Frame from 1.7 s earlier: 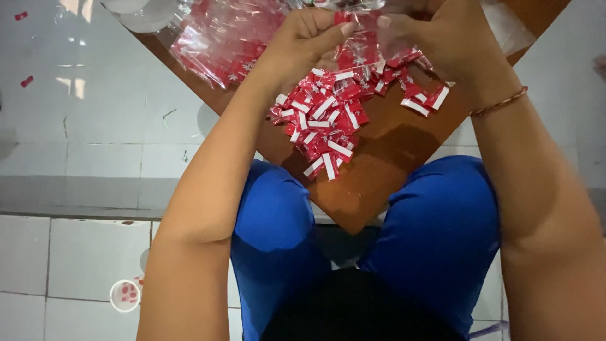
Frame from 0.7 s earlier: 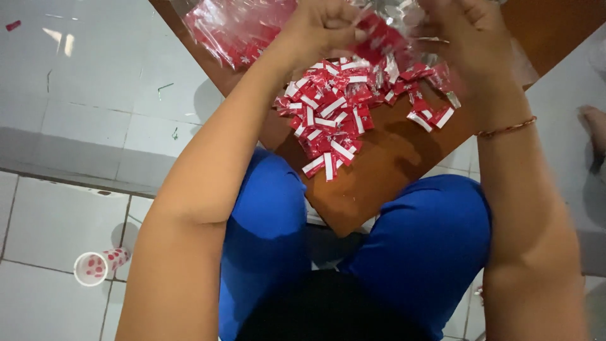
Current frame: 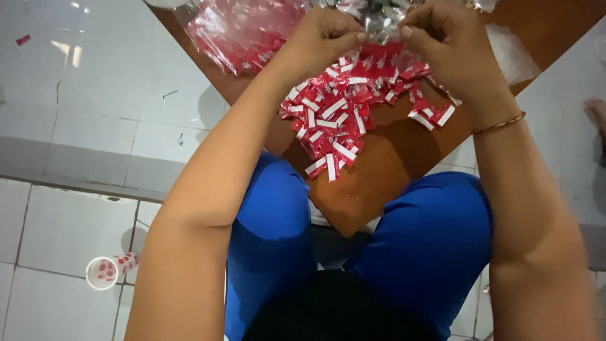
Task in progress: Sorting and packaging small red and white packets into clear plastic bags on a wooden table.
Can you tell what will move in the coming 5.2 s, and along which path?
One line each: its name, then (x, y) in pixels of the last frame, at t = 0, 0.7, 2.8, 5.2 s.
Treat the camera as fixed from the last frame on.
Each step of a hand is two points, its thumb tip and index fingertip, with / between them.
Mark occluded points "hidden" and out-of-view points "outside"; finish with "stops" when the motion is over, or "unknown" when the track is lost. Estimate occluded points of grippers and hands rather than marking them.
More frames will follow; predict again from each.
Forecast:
clear plastic bag with red packets: (381, 52) (259, 14) hidden hidden
small clear plastic bag: hidden hidden (420, 34) (395, 37)
left hand: (367, 37)/(366, 52) outside outside/(393, 21) (390, 38)/(377, 51)
right hand: (405, 29)/(401, 31) (402, 32)/(400, 20) outside (391, 30)/(399, 22)

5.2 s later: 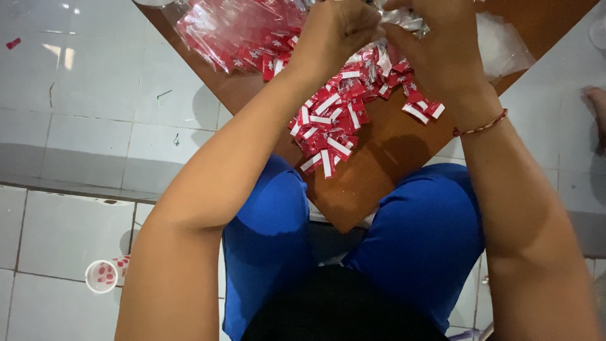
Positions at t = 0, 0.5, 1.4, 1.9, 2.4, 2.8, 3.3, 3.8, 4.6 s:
small clear plastic bag: (386, 27) (380, 32) (361, 20) (363, 15) (374, 9) (377, 10) (380, 11) (379, 12) (379, 16)
red and white packet: hidden hidden hidden (393, 41) (396, 30) (399, 18) (404, 0) (396, 6) (384, 16)
left hand: (382, 28)/(369, 42) (378, 38)/(380, 36) (351, 15)/outside (351, 13)/outside (354, 25)/(361, 4) (358, 25)/(365, 1) (360, 25)/outside (364, 25)/outside (365, 23)/(370, 6)
right hand: (383, 20)/(390, 11) (380, 25)/(395, 44) (351, 116)/(362, 96) (397, 61)/(394, 68) outside outside outside outside/(430, 3) (399, 9)/(400, 23)

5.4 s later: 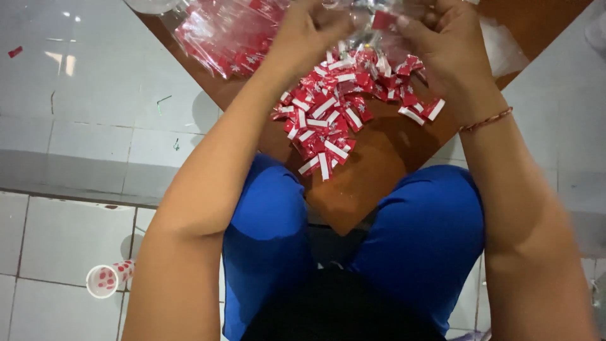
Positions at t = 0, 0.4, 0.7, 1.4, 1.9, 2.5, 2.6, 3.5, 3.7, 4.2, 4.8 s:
small clear plastic bag: (371, 24) (374, 29) (387, 41) (383, 43) (385, 43) (368, 41) (355, 28) (362, 19) (367, 21) (379, 39) (386, 44)
red and white packet: (383, 21) (368, 32) (364, 52) (363, 57) (364, 53) (357, 46) (351, 34) (353, 22) (356, 24) (367, 39) hidden
red and white packet: hidden hidden hidden hidden hidden hidden hidden outside (407, 3) (382, 18) (368, 36)
left hand: (356, 23)/outside (360, 42)/(353, 28) (364, 51)/(371, 40) (367, 41)/(373, 36) (362, 53)/(367, 41) (349, 43)/(354, 34) (341, 31)/(341, 20) (340, 24)/(343, 5) (343, 25)/(345, 8) (355, 40)/(360, 23) (369, 53)/(367, 50)
right hand: (395, 21)/outside (381, 43)/(387, 18) (371, 65)/(377, 27) (364, 65)/(370, 51) (374, 56)/(370, 47) (381, 66)/(376, 45) (374, 73)/(370, 74) (419, 6)/outside (420, 8)/outside (396, 22)/(404, 17) (378, 42)/(386, 35)

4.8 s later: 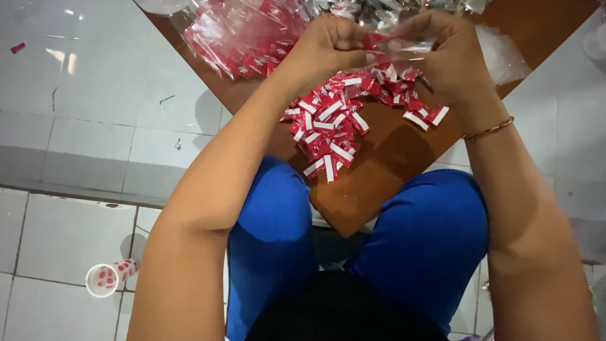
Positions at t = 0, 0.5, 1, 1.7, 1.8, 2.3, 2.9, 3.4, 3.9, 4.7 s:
small clear plastic bag: (393, 49) (385, 51) (388, 49) (382, 39) (380, 39) (376, 38) (381, 38) (385, 44) (388, 49) (388, 53)
red and white packet: hidden hidden hidden (358, 115) (357, 113) (401, 51) (421, 12) (406, 18) (401, 22) (382, 43)
left hand: (376, 58)/(375, 55) (380, 66)/(388, 53) (369, 50)/(375, 37) (362, 39)/(369, 25) (363, 38)/(370, 26) (359, 38)/(361, 26) (361, 37)/(365, 25) (364, 44)/(369, 29) (368, 49)/(374, 35) (377, 63)/(339, 58)
right hand: (386, 48)/(393, 40) (382, 52)/(399, 48) (405, 42)/(399, 24) (357, 138)/(360, 122) (363, 128)/(363, 121) (416, 48)/(394, 46) (431, 14)/(438, 8) (419, 22)/(428, 15) (415, 24)/(426, 18) (390, 49)/(403, 42)

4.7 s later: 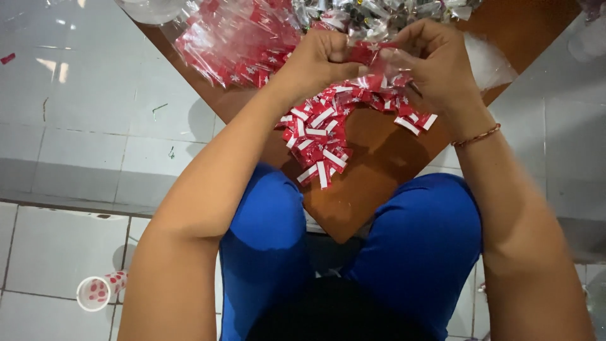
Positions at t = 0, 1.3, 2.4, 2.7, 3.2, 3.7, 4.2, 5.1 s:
small clear plastic bag: (377, 60) (361, 39) (319, 21) (273, 10) (273, 11) (284, 11) hidden hidden
small clear plastic bag: hidden hidden hidden hidden hidden hidden (449, 52) (392, 15)
left hand: (366, 69)/(329, 65) (351, 39)/(354, 26) (309, 10)/(315, 8) outside (265, 9)/(264, 11) outside outside outside
right hand: (379, 55)/(392, 49) (396, 37)/(388, 35) (395, 47)/(392, 38) (395, 49)/(392, 41) (414, 44)/(408, 39) (412, 66)/(399, 59) (432, 78)/(451, 58) (410, 13)/(410, 11)

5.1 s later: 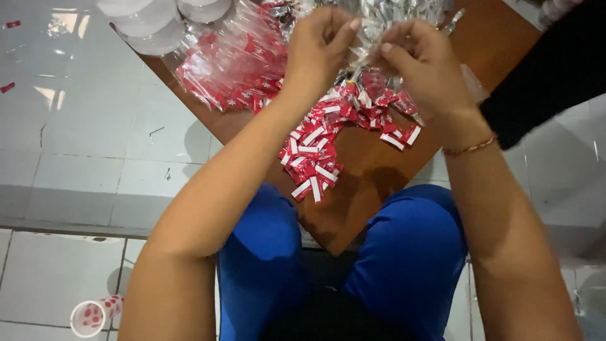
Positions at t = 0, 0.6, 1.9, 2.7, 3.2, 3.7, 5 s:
small clear plastic bag: (369, 45) (347, 49) (335, 31) (348, 51) (351, 67) (321, 53) (300, 65)
red and white packet: hidden hidden hidden hidden hidden (345, 85) (340, 43)
left hand: (354, 20)/(355, 32) (332, 25)/(329, 54) (323, 19)/(344, 49) (333, 26)/(348, 44) (346, 53)/(351, 53) (314, 39)/(316, 31) (284, 76)/(290, 60)
right hand: (384, 44)/(384, 42) (364, 37)/(358, 32) (329, 39)/(339, 47) (367, 25)/(364, 37) (358, 38)/(358, 49) (345, 85)/(340, 79) (349, 49)/(351, 31)

